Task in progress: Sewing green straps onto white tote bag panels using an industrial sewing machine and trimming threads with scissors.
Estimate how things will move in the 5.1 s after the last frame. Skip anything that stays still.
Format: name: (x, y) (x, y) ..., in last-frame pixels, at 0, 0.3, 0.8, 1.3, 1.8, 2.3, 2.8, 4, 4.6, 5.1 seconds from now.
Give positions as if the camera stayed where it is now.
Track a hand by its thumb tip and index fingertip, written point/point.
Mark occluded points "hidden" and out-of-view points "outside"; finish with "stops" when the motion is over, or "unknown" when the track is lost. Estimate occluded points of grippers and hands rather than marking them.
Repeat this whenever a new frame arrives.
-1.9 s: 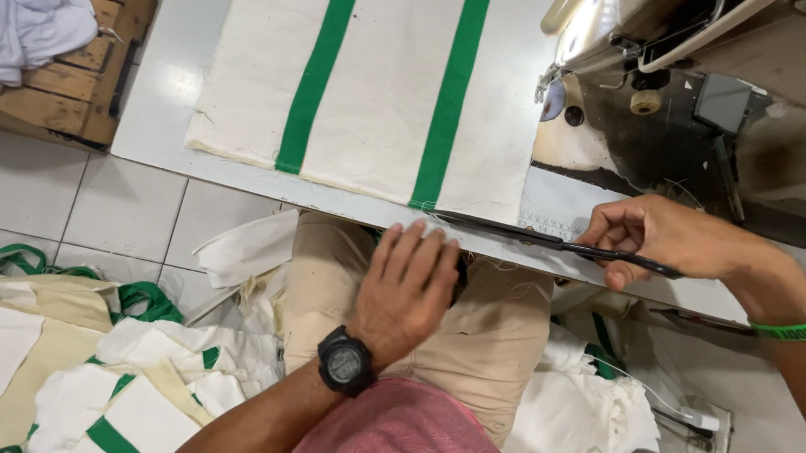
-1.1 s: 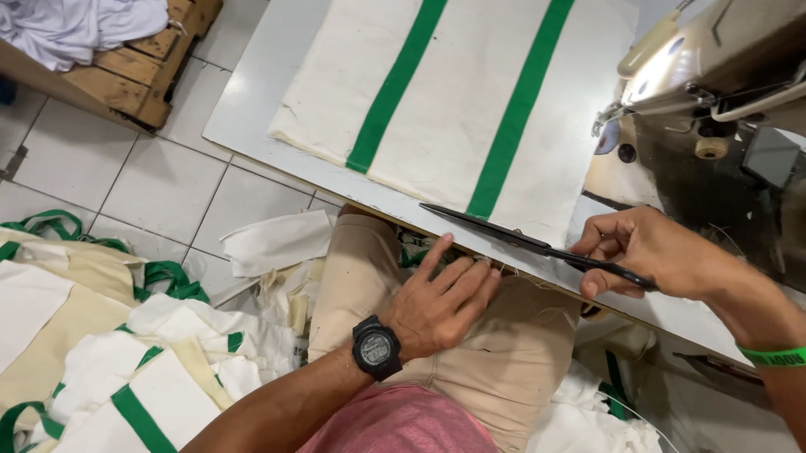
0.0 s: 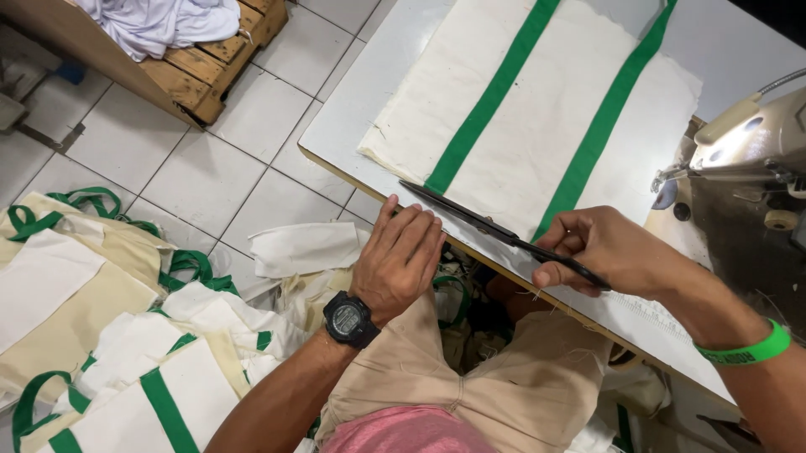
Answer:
black tailor scissors: (504, 235) (496, 273) (751, 345) (780, 319) stops
white tote bag panel with green straps: (535, 120) (535, 120) (535, 120) (547, 125) (535, 128) (548, 111) (560, 71) (575, 34) (581, 31) (575, 36)
left hand: (444, 231)/(439, 224) (501, 358)/(471, 360) (603, 282)/(602, 280) (630, 283)/(629, 274) (615, 277)/(626, 258) (627, 258)/(640, 235) (635, 215)/(646, 191) (661, 166)/(670, 130) (679, 163)/(675, 140) (670, 162)/(670, 143)
right hand: (528, 276)/(547, 263) (543, 320)/(527, 286) (739, 400)/(779, 390) (741, 366)/(755, 336) (623, 317)/(625, 291) (637, 288)/(645, 272) (651, 243)/(662, 225) (756, 391)/outside outside outside

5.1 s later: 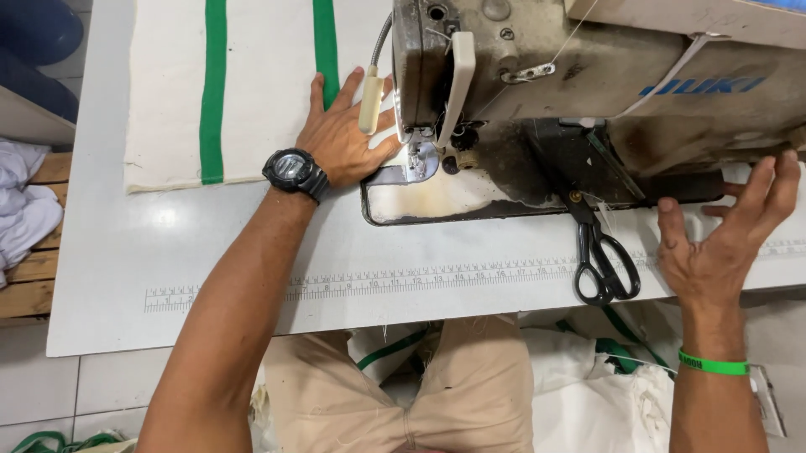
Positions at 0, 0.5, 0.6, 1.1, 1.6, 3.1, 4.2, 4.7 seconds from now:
black tailor scissors: (581, 209) (581, 209) (581, 209) (581, 209) (581, 209) (378, 290) (549, 204) (536, 193)
white tote bag panel with green straps: (267, 73) (270, 73) (269, 66) (266, 52) (244, 50) (260, 357) (268, 364) outside
left hand: (399, 137)/(403, 112) (400, 137)/(400, 119) (399, 135)/(400, 115) (398, 126)/(394, 105) (387, 112)/(384, 76) (309, 283)/(281, 244) (279, 259)/(277, 244) (400, 338)/(370, 363)
right hand: (667, 199)/(770, 162) (675, 205)/(790, 171) (671, 205)/(787, 170) (669, 207)/(789, 172) (675, 211)/(800, 175) (378, 353)/(385, 331) (548, 306)/(548, 272) outside

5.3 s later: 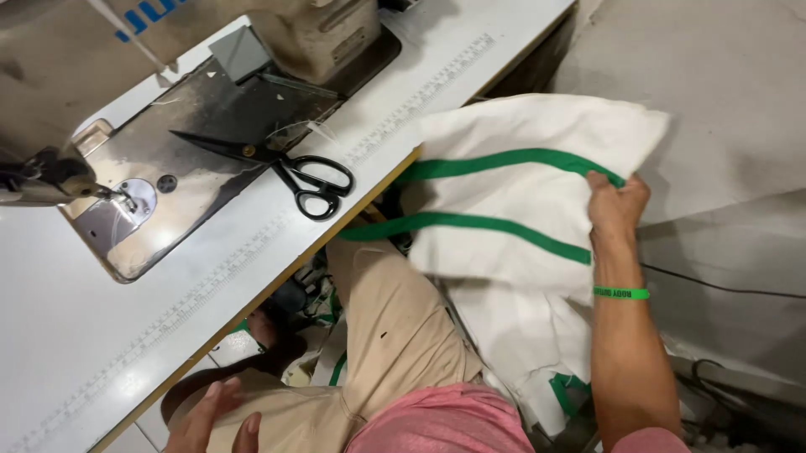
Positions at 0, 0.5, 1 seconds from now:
white tote bag panel with green straps: (529, 195) (576, 180) (377, 305)
left hand: (257, 413)/(218, 380) (262, 415)/(249, 383) (355, 368)/(344, 332)
right hand: (589, 174)/(595, 170) (639, 172)/(639, 167) (359, 394)/(357, 321)

